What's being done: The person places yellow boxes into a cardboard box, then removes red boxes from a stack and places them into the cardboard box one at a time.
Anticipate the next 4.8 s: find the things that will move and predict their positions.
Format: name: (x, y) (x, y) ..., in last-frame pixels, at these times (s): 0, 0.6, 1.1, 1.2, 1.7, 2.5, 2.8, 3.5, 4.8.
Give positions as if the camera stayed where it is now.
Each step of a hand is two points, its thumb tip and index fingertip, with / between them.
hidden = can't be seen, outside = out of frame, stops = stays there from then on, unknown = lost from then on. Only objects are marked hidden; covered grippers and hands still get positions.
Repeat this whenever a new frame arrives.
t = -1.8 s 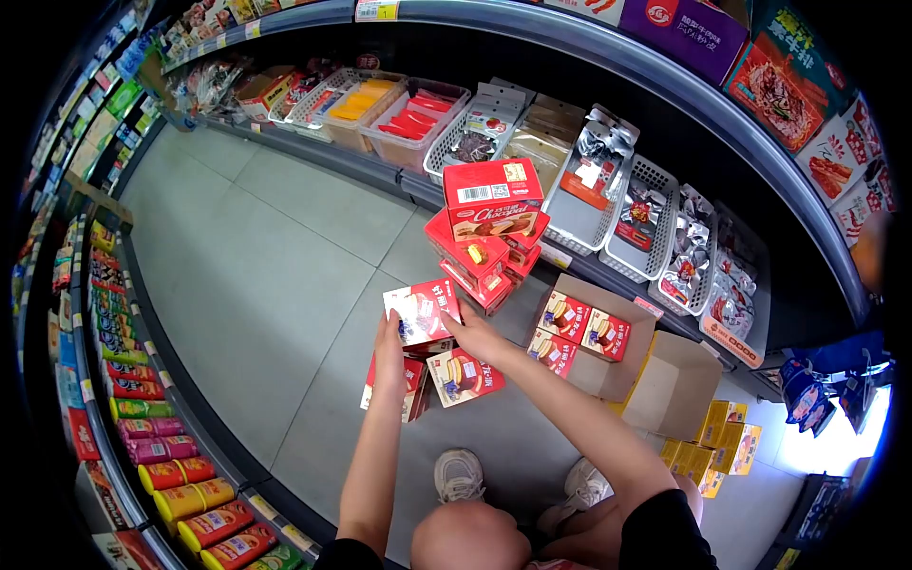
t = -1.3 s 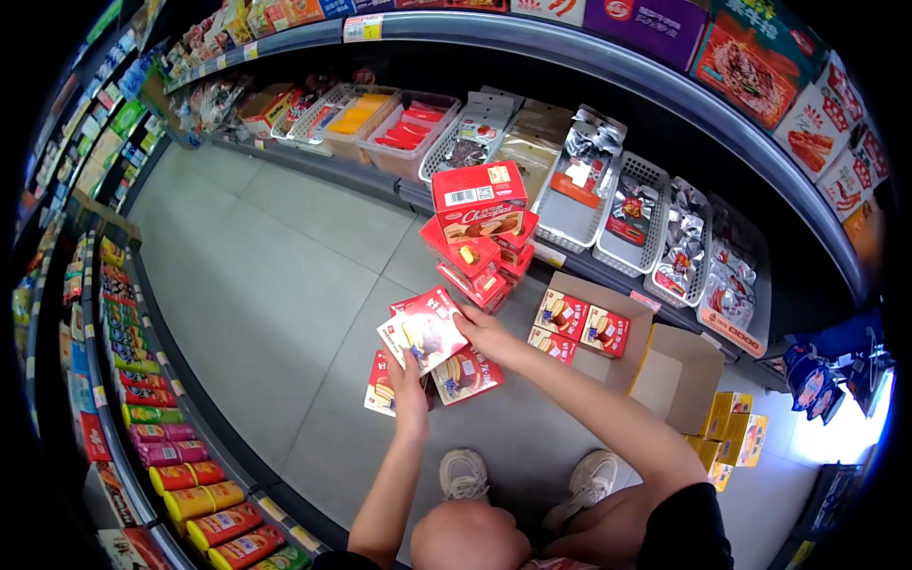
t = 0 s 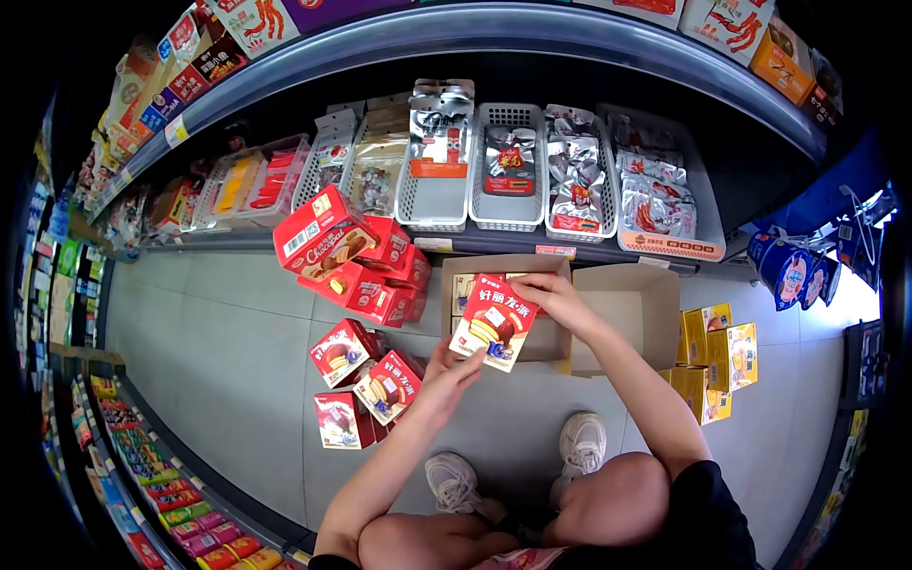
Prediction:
red and white Choco Pie box: (494, 322) (507, 321) (523, 336) (522, 337) (526, 335) (522, 335) (523, 335) (525, 333) (529, 342)
left hand: (483, 353)/(464, 337) (485, 307)/(476, 304) (511, 326)/(503, 319) (513, 332)/(506, 324) (517, 336)/(503, 324) (514, 351)/(502, 324) (517, 352)/(504, 327) (519, 349)/(514, 331) (378, 409)/(377, 397)
right hand: (514, 284)/(506, 278) (524, 343)/(524, 278) (535, 350)/(518, 303) (536, 350)/(521, 305) (539, 350)/(524, 303) (537, 350)/(522, 305) (536, 347)/(521, 307) (531, 348)/(526, 332) (400, 382)/(413, 366)

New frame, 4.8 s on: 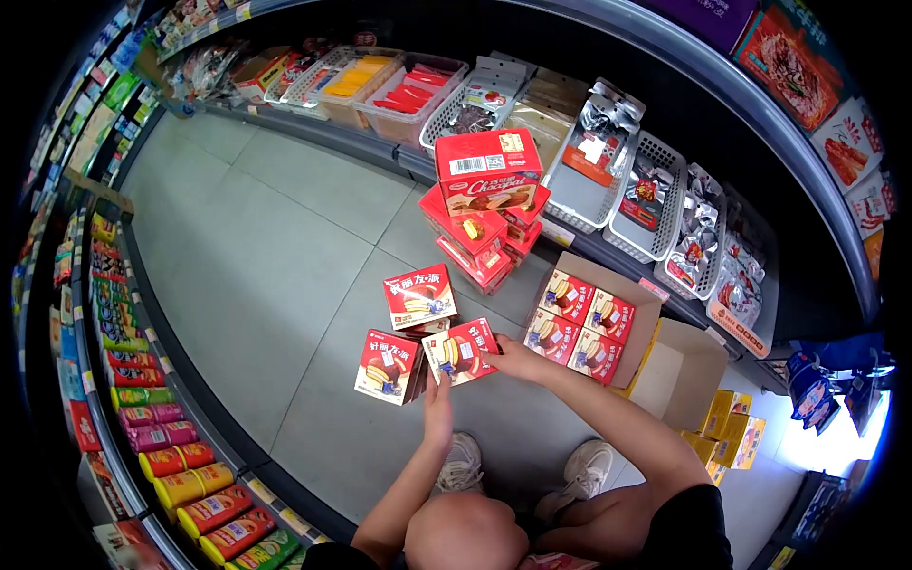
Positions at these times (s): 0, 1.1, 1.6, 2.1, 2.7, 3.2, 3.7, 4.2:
red and white Choco Pie box: (462, 352) (579, 314) (626, 318) (604, 326) (581, 303) (577, 295) (574, 291) (575, 286)
left hand: (441, 371)/(438, 357) (573, 367)/(549, 316) (613, 356)/(595, 308) (579, 331)/(567, 314) (567, 315)/(560, 308) (569, 319)/(557, 304) (570, 318)/(556, 299) (572, 319)/(569, 315)
right hand: (477, 352)/(488, 339) (610, 319)/(597, 271) (663, 298)/(650, 286) (626, 340)/(623, 331) (598, 316)/(602, 317) (592, 305)/(598, 306) (588, 307)/(589, 302) (592, 313)/(592, 311)

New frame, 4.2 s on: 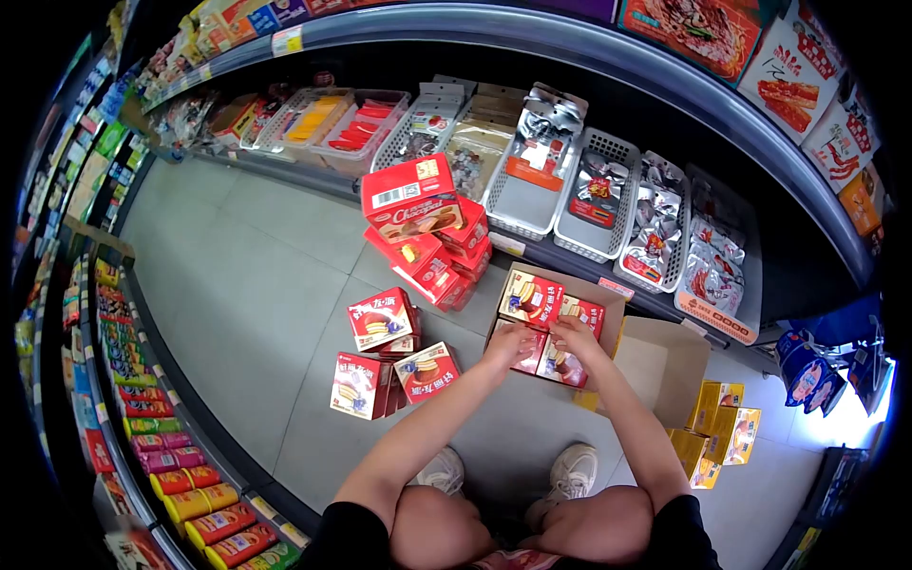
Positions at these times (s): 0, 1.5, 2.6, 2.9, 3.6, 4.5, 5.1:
red and white Choco Pie box: (355, 385) (355, 391) (546, 318) (564, 326) (565, 347) (583, 338) (586, 329)
left hand: (527, 327)/(527, 323) (379, 412)/(330, 401) (499, 296)/(494, 284) (524, 320)/(526, 312) (542, 331)/(531, 340) (562, 323)/(557, 336) (568, 328)/(562, 331)
right hand: (550, 318)/(554, 316) (368, 382)/(377, 363) (584, 329)/(593, 316) (597, 341)/(607, 331) (583, 362)/(584, 363) (591, 369)/(605, 352) (572, 365)/(577, 358)

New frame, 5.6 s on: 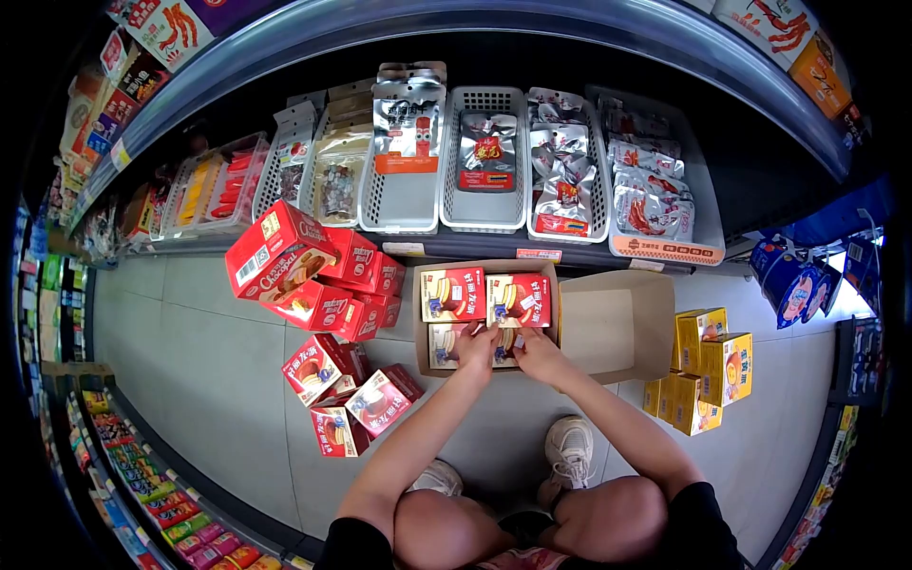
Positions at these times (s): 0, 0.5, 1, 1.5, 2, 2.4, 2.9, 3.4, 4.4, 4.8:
red and white Choco Pie box: (312, 369) (312, 369) (312, 369) (312, 369) (312, 369) (312, 369) (311, 370) (316, 372) (409, 369) (420, 367)
left hand: (495, 321)/(483, 316) (494, 323)/(493, 322) (489, 316)/(495, 326) (494, 314)/(496, 320) (481, 320)/(479, 320) (419, 376)/(426, 368) (287, 396)/(288, 388) (293, 397)/(296, 385) (376, 384)/(357, 334) (383, 372)/(373, 337)
right hand: (513, 345)/(519, 324) (526, 323)/(525, 327) (525, 324)/(529, 324) (525, 321)/(526, 319) (511, 329)/(506, 327) (436, 364)/(440, 361) (315, 371)/(325, 357) (322, 373)/(340, 351) (453, 327)/(470, 387) (465, 329)/(480, 380)

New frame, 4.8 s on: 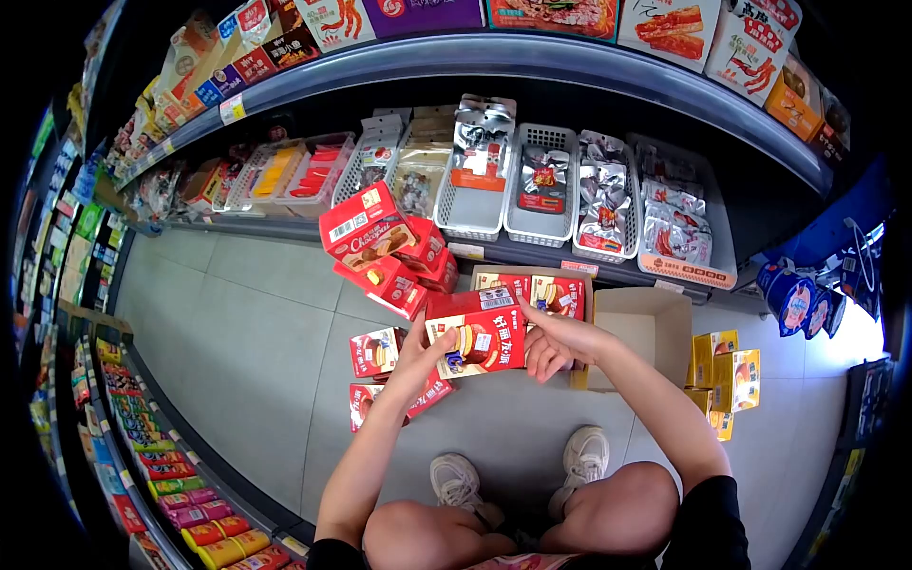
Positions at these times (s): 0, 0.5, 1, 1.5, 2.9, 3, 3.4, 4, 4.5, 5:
red and white Choco Pie box: (477, 335) (496, 336) (520, 343) (513, 347) (501, 340) (503, 334) (505, 293) (500, 287) stops
red and white Choco Pie box: (365, 406) (365, 406) (365, 406) (365, 406) (365, 406) (365, 406) (365, 406) (365, 406) (367, 411) (342, 414)
left hand: (452, 325)/(441, 305) (476, 315)/(477, 313) (504, 340)/(492, 321) (501, 345)/(488, 332) (499, 347)/(473, 326) (496, 344)/(474, 324) (486, 327)/(467, 304) (356, 410)/(340, 410) (359, 420)/(375, 413) (322, 428)/(328, 422)
right hand: (526, 295)/(525, 354) (528, 329)/(530, 312) (545, 333)/(543, 328) (533, 340)/(533, 336) (519, 333)/(519, 335) (522, 328)/(522, 330) (530, 288)/(530, 292) (476, 304)/(480, 288) (374, 391)/(370, 377) (350, 400)/(356, 383)

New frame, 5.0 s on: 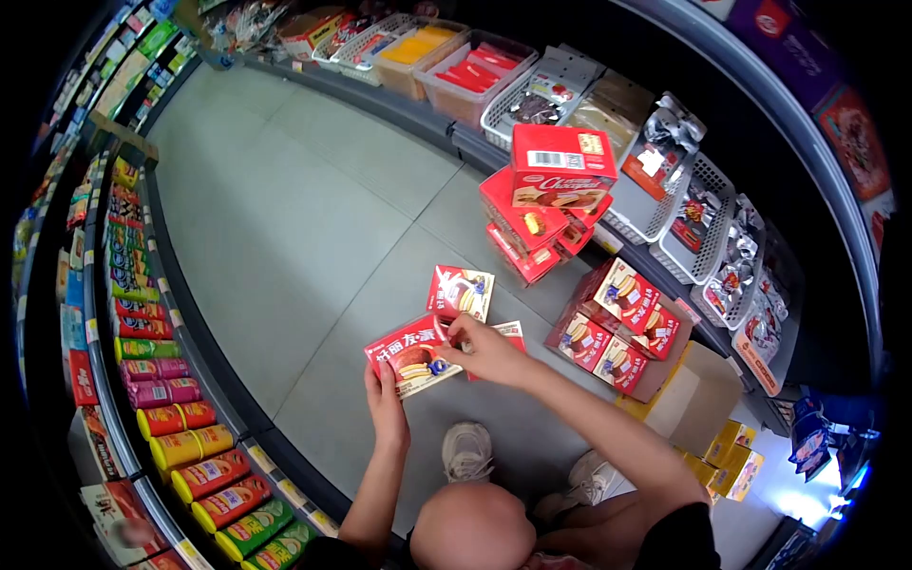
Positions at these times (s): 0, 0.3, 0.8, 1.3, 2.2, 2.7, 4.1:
red and white Choco Pie box: (415, 356) (534, 345) (666, 357) (671, 374) (629, 373) (625, 363) (595, 340)
left hand: (378, 363)/(381, 352) (476, 328)/(473, 303) (654, 372)/(638, 282) (641, 422)/(659, 320) (609, 327)/(602, 344) (607, 373)/(590, 349) (597, 367)/(577, 337)
right hand: (438, 347)/(446, 326) (565, 369)/(558, 313) (668, 391)/(694, 358) (680, 395)/(703, 373) (646, 393)/(664, 348) (642, 372)/(638, 364) (606, 351)/(605, 342)

